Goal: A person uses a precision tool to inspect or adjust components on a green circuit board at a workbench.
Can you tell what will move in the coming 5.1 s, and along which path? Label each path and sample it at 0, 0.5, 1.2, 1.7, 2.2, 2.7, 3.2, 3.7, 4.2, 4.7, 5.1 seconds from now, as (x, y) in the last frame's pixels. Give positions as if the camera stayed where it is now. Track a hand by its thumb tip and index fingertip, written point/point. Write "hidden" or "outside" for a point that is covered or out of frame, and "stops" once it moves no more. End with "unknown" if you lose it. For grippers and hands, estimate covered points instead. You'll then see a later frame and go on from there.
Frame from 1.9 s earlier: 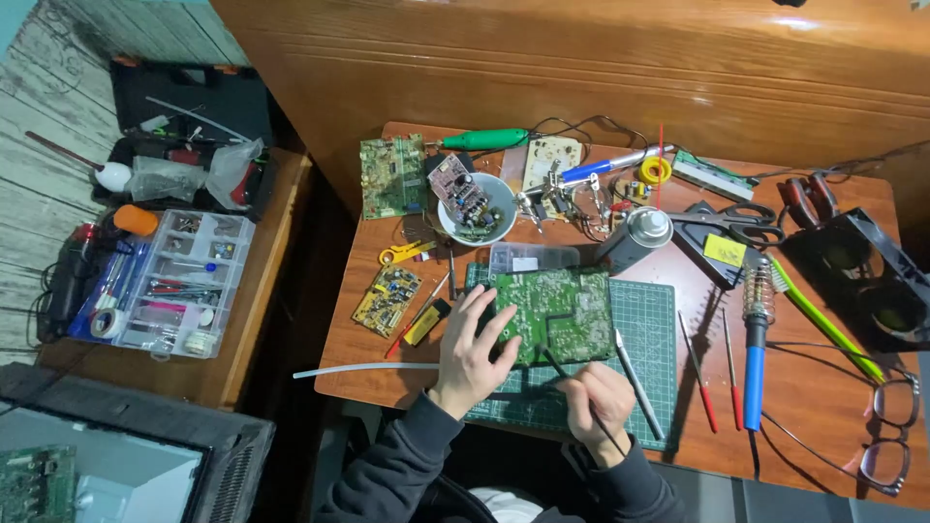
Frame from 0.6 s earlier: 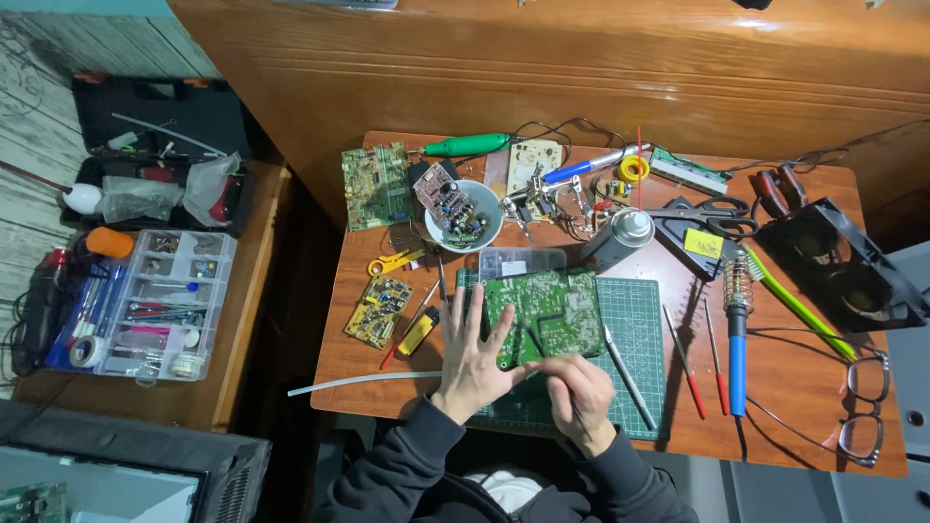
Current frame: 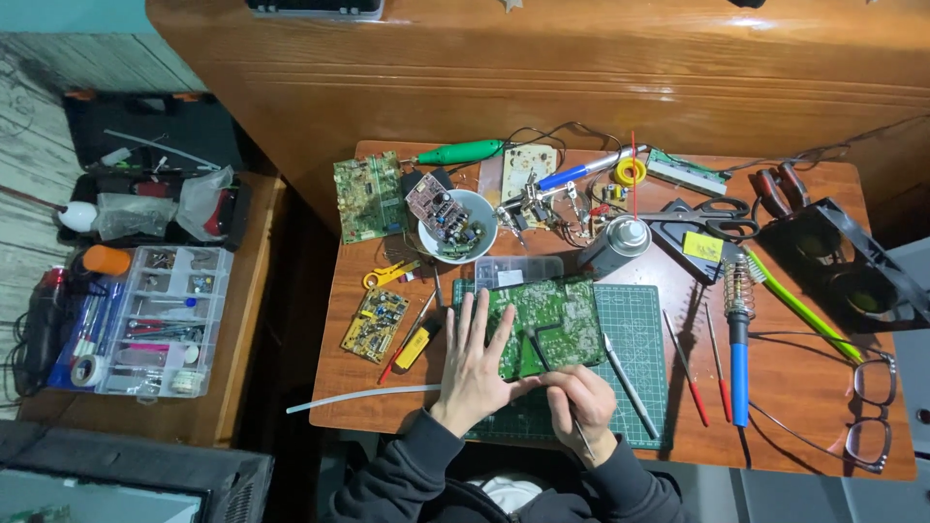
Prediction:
thin black brush: (564, 398) (558, 397) (564, 410) (554, 400) (564, 416) (566, 416) (569, 400) (587, 422) (599, 424) (616, 433) (632, 441)
left hand: (544, 381)/(511, 305) (543, 379)/(510, 308) (540, 381)/(511, 310) (540, 381)/(511, 313) (537, 381)/(513, 317) (535, 378)/(514, 317) (532, 377)/(513, 318) (534, 377)/(515, 324) (525, 372)/(515, 329) (527, 369)/(513, 344) (548, 393)/(551, 384)
right hand: (553, 385)/(542, 381) (542, 383)/(533, 379) (546, 383)/(549, 395) (533, 384)/(536, 382) (543, 391)/(551, 404) (546, 387)/(558, 406) (558, 382)/(547, 385) (590, 398)/(564, 410) (601, 396)/(571, 410) (617, 415)/(589, 419) (644, 425)/(606, 424)

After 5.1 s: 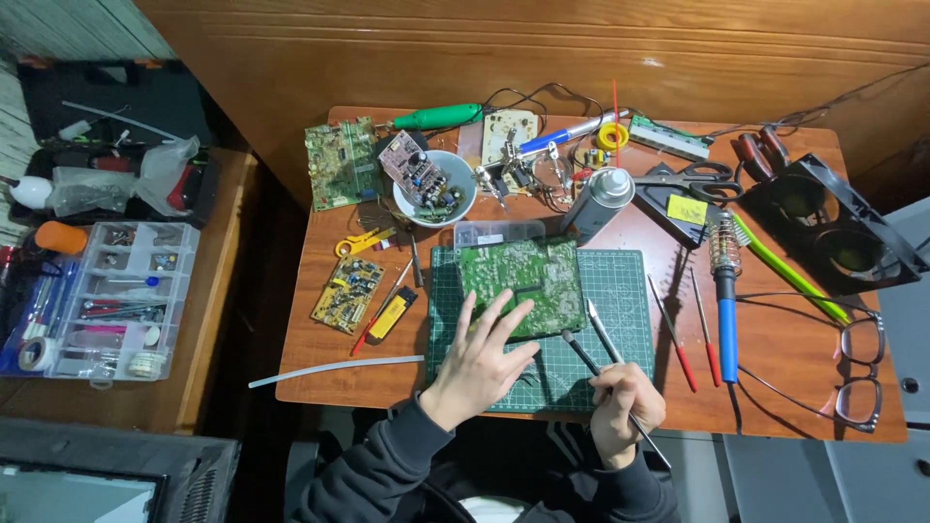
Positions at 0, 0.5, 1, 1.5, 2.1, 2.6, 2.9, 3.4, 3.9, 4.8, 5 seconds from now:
thin black brush: (618, 400) (619, 402) (621, 402) (622, 404) (622, 403) (621, 404) (623, 405) (622, 407) (653, 392) stops
left hand: (529, 357)/(533, 348) (532, 351)/(528, 354) (524, 351)/(524, 346) (527, 344)/(518, 355) (530, 348)/(527, 348) (531, 349)/(523, 352) (527, 352)/(526, 345) (525, 344)/(524, 357) (586, 327)/(588, 334) (590, 336)/(591, 337) (579, 332)/(588, 333)
right hand: (629, 381)/(591, 386) (632, 383)/(593, 390) (634, 387)/(596, 391) (636, 388)/(594, 392) (635, 386)/(596, 392) (635, 386)/(596, 392) (636, 388)/(597, 392) (636, 388)/(596, 394) (674, 394)/(639, 377) stops

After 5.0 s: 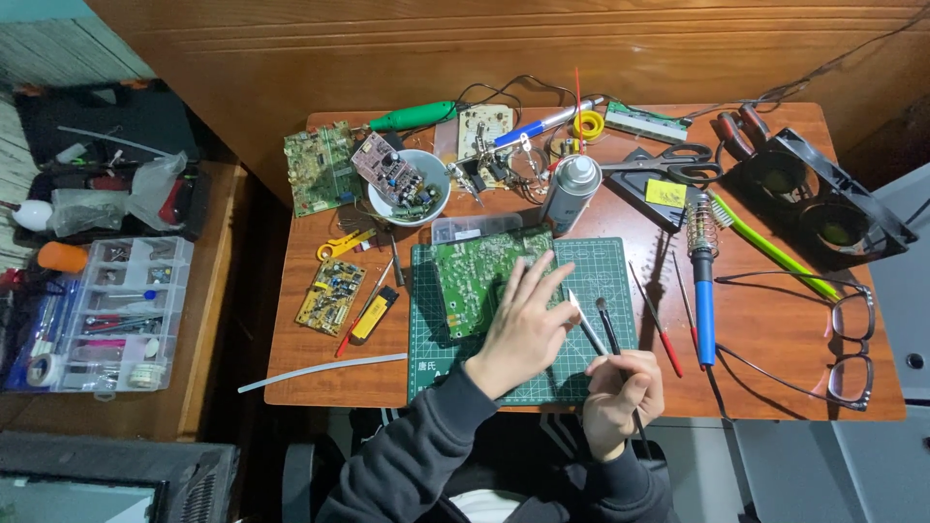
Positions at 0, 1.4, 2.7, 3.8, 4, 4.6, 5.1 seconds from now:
thin black brush: (625, 378) (611, 371) (565, 358) (515, 327) (526, 335) (533, 333) (549, 320)
left hand: (557, 321)/(566, 322) (482, 320)/(470, 288) (473, 317)/(465, 293) (486, 261)/(478, 236) (478, 254)/(472, 233) (475, 258)/(468, 236) (495, 318)/(490, 240)
right hand: (645, 378)/(610, 364) (622, 353)/(591, 358) (572, 344)/(543, 344) (492, 319)/(494, 320) (511, 319)/(508, 338) (513, 311)/(518, 334) (549, 306)/(535, 328)

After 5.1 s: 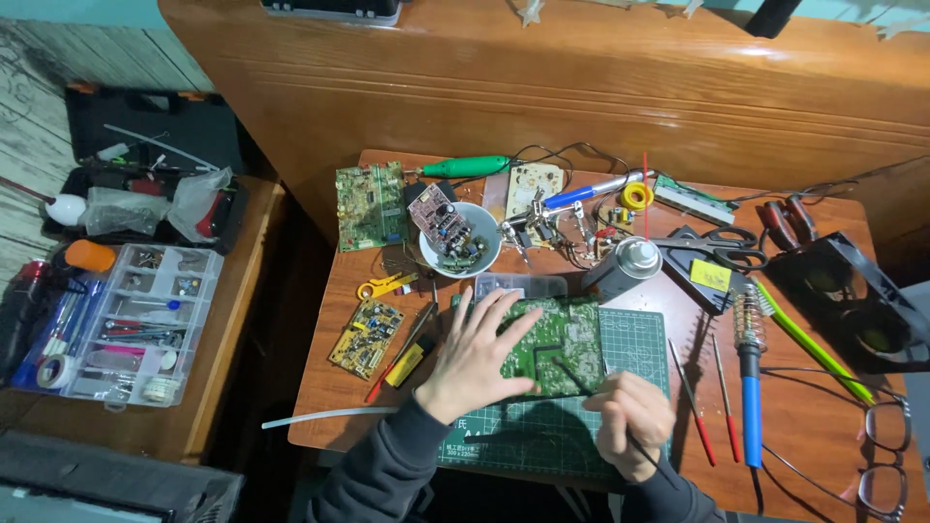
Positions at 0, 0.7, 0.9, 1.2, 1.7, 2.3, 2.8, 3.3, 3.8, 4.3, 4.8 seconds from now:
thin black brush: (606, 411) (659, 471) (631, 454) (578, 420) (591, 442) (578, 432) (563, 400) (563, 396) (582, 403) (592, 415) (601, 414)
left hand: (534, 387)/(541, 309) (525, 424)/(550, 338) (529, 428)/(547, 336) (529, 410)/(527, 344) (534, 406)/(522, 353) (532, 406)/(521, 351) (535, 404)/(519, 347) stops
right hand: (612, 401)/(586, 413) (682, 462)/(629, 455) (645, 443)/(599, 437) (575, 415)/(558, 403) (600, 419)/(568, 435) (575, 405)/(555, 423) (546, 388)/(544, 386) (549, 385)/(545, 385) (567, 383)/(557, 379) (594, 387)/(572, 415) (599, 395)/(574, 406)

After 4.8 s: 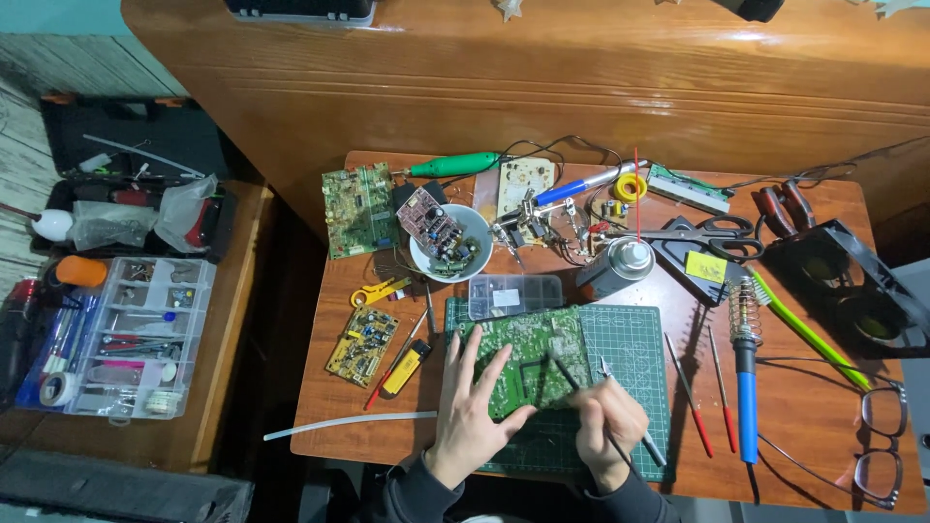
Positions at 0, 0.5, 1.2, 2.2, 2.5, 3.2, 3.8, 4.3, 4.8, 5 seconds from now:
thin black brush: (596, 415) (599, 413) (600, 410) (605, 423) (597, 422) (596, 416) (605, 423) (567, 419) stops
right hand: (593, 398)/(569, 406) (601, 388)/(577, 410) (603, 394)/(578, 380) (605, 398)/(582, 406) (579, 405)/(574, 408) (590, 404)/(568, 393) (608, 409)/(577, 422) (560, 409)/(541, 400) (566, 410)/(543, 410) (558, 411)/(541, 402)

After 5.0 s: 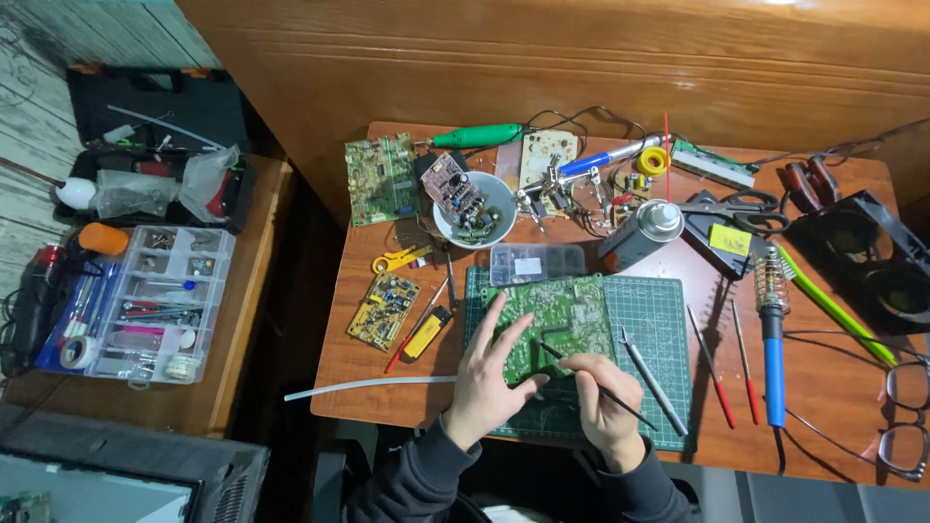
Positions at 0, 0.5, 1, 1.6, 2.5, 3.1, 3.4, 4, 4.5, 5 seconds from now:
left hand: (542, 376)/(531, 316) (532, 383)/(532, 319) (528, 384)/(529, 322) (531, 381)/(540, 330) (536, 379)/(540, 334) (537, 380)/(538, 340) stops
right hand: (583, 372)/(565, 365) (591, 374)/(564, 388) (582, 371)/(560, 371) (585, 370)/(561, 375) (586, 367)/(567, 372) (591, 366)/(570, 374) (593, 364)/(572, 382) (606, 365)/(578, 383) (598, 362)/(574, 366) (597, 366)/(574, 365)

